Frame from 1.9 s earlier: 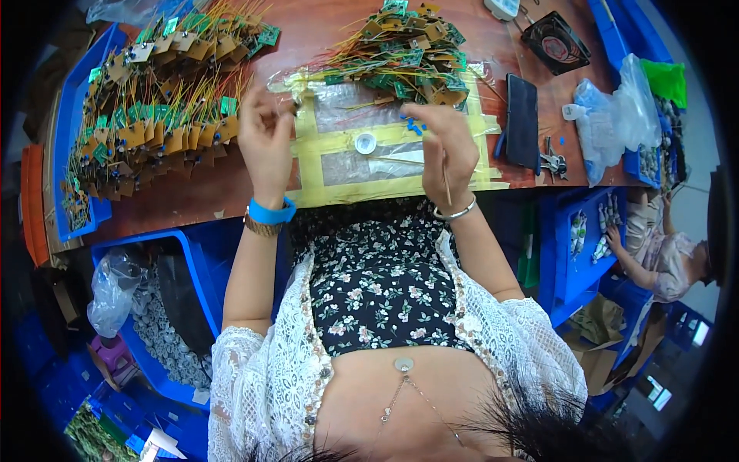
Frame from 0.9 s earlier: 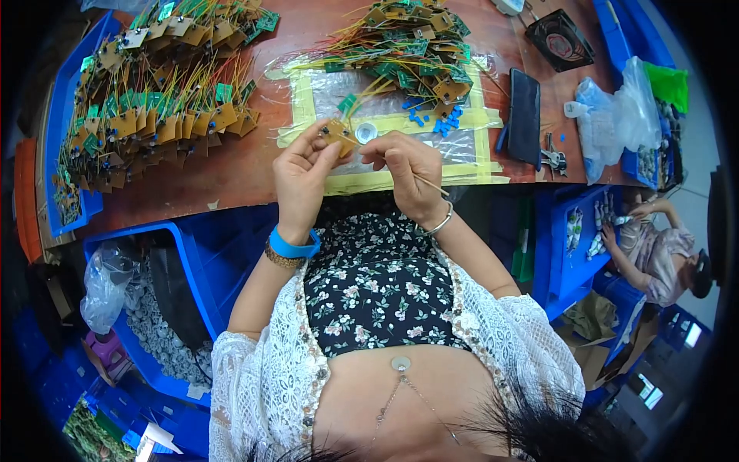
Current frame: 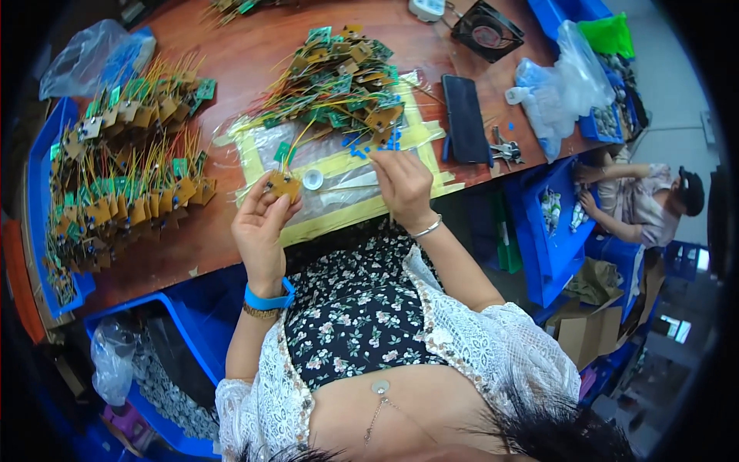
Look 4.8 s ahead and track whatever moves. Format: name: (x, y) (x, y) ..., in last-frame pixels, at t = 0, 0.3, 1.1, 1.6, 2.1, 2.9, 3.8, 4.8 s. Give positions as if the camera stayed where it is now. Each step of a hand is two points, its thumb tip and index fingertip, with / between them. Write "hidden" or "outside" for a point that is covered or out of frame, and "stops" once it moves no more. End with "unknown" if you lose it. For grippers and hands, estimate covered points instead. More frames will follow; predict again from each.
thin wooden stick: (356, 186) (346, 187) (344, 192) (343, 196) (349, 195) (345, 208) (369, 208) (346, 218)
brown circuit board with wired green board: (284, 187) (279, 189) (304, 190) (312, 197) (315, 199) (295, 208) hidden hidden
left hand: (286, 196)/(275, 171) (282, 199)/(270, 175) (313, 204)/(299, 174) (324, 208)/(313, 179) (326, 208)/(317, 179) (278, 204)/(282, 188) (278, 208)/(277, 217) unknown
right hand: (373, 168)/(372, 159) (364, 172)/(361, 161) (343, 198)/(339, 193) (326, 198)/(321, 192) (327, 193)/(322, 187) (318, 203)/(314, 197) (349, 195)/(354, 192) (321, 201)/(326, 200)

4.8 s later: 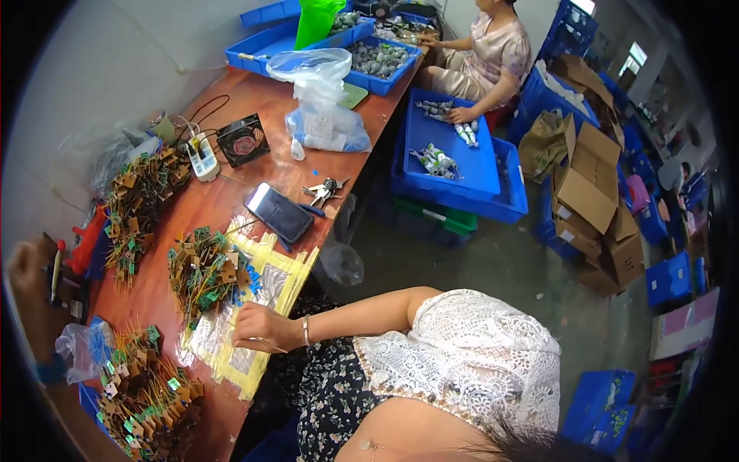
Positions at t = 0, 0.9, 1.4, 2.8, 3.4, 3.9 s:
thin wooden stick: (263, 342) (267, 336) (270, 332) hidden (244, 308) (246, 311)
left hand: (67, 272)/(53, 272) (270, 380)/(280, 382) (232, 348)/(241, 350) (200, 302)/(187, 283) (226, 337)/(229, 329) (232, 339)/(233, 331)
right hand: (240, 345)/(243, 342) (265, 333)/(256, 336) (265, 338)/(254, 339) (269, 337)/(259, 340) (233, 330)/(232, 323) (238, 334)/(238, 326)

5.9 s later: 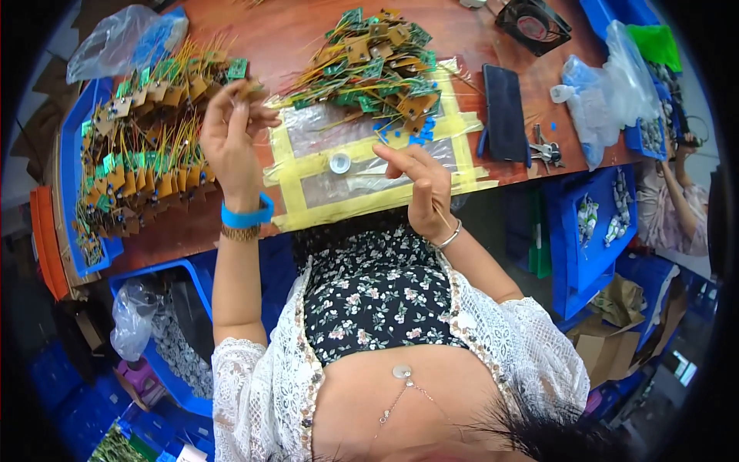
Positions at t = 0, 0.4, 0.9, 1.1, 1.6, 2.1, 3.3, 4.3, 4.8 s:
thin wooden stick: (434, 208) (399, 196) (402, 204) (385, 211) (371, 209) (386, 174) (367, 186) (365, 191) (390, 179)
brown circuit board with wired green board: (252, 92) (270, 191) (298, 186) (322, 179) (328, 181) (322, 179) (336, 185) (328, 183) (224, 81)
small blue cap: hidden hidden hidden hidden hidden (384, 140) (332, 182) hidden hidden
left hand: (241, 99)/(244, 80) (262, 185)/(256, 174) (286, 186)/(281, 169) (317, 190)/(308, 164) (323, 193)/(315, 165) (318, 192)/(308, 164) (340, 193)/(336, 167) (311, 175)/(319, 164) (214, 63)/(215, 60)
right hand: (422, 175)/(380, 150) (366, 170)/(358, 174) (379, 177)/(355, 184) (365, 192)/(340, 197) (347, 197)/(341, 195) (404, 144)/(396, 134) (346, 183)/(340, 176) (341, 183)/(331, 174) (365, 175)/(356, 163)

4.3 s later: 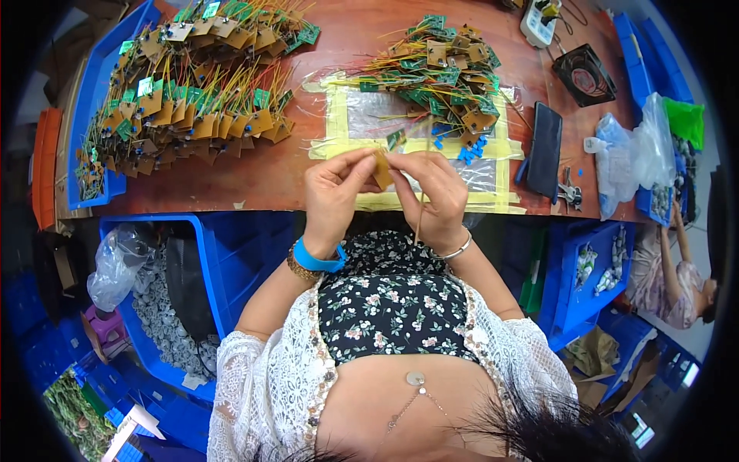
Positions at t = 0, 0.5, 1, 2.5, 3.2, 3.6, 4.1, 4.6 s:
thin wooden stick: (423, 185) (448, 180) (452, 184) (442, 190) (439, 193) (427, 191) (463, 186) (451, 161)
brown circuit board with wired green board: (382, 169) (295, 39) (313, 53) stops
brown circuit board with wired green board: hidden hidden hidden (343, 146) (377, 146) (380, 147) (371, 146) (371, 147)
left hand: (369, 155)/(378, 148) (291, 18)/(291, 16) (379, 74)/(370, 52) (336, 144)/(331, 127) (370, 155)/(366, 136) (371, 157)/(369, 138) (362, 155)/(360, 135) (363, 155)/(362, 135)
right hand: (399, 171)/(397, 159) (422, 170)/(423, 155) (427, 168)/(428, 155) (425, 158)/(406, 168) (426, 163)/(394, 167) (400, 165)/(388, 169) (440, 164)/(442, 154) (442, 149)/(446, 143)

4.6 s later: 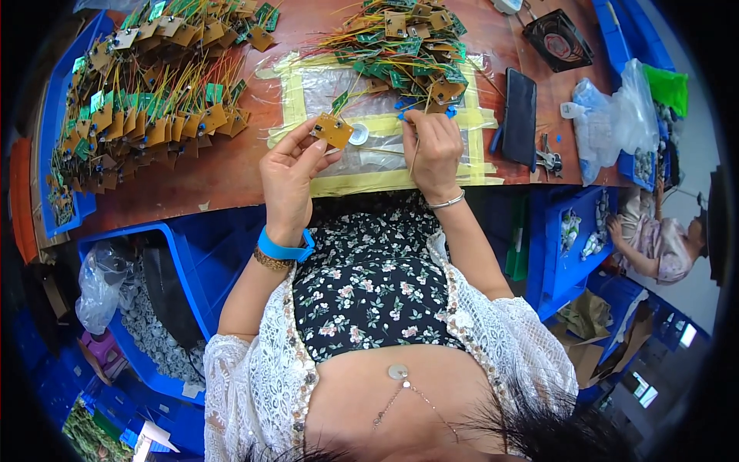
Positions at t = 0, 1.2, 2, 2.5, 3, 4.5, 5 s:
thin wooden stick: (419, 136) hidden (390, 151) (431, 153) (422, 167) (404, 166) (398, 170)
brown circuit board with wired green board: (331, 131) (352, 149) (350, 128) (250, 21) (267, 22) stops
left hand: (323, 140)/(322, 118) (347, 144)/(352, 124) (332, 115)/(343, 107) (243, 13)/(239, 15) (351, 51)/(358, 37) (336, 140)/(332, 119) (336, 140)/(332, 116)

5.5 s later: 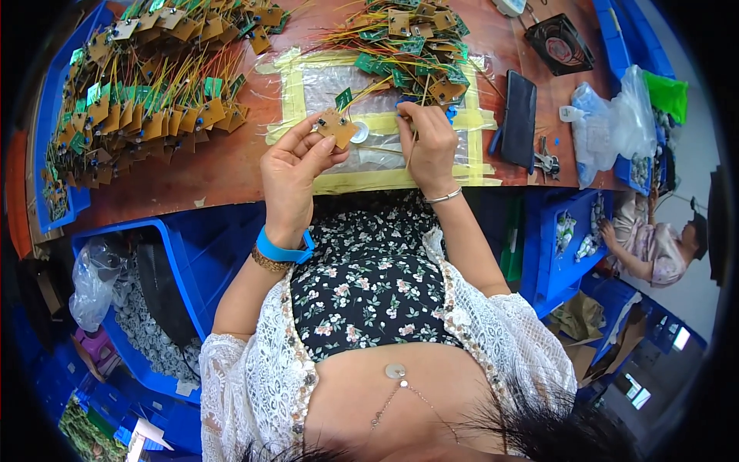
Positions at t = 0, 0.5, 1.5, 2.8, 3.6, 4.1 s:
thin wooden stick: (417, 125) (384, 147) (391, 148) hidden hidden hidden
brown circuit board with wired green board: (336, 128) (342, 129) (353, 143) hidden hidden hidden
small blue cap: (401, 105) (341, 130) (350, 133) hidden hidden hidden
left hand: (332, 138)/(327, 113) (346, 144)/(344, 118) (354, 146)/(356, 122) (402, 61)/(404, 47) (338, 29)/(326, 24) (325, 109)/(321, 97)
right hand: (405, 119)/(406, 108) (362, 140)/(360, 129) (363, 135)/(365, 126) (475, 71)/(479, 56) (352, 99)/(372, 76) (434, 105)/(384, 83)

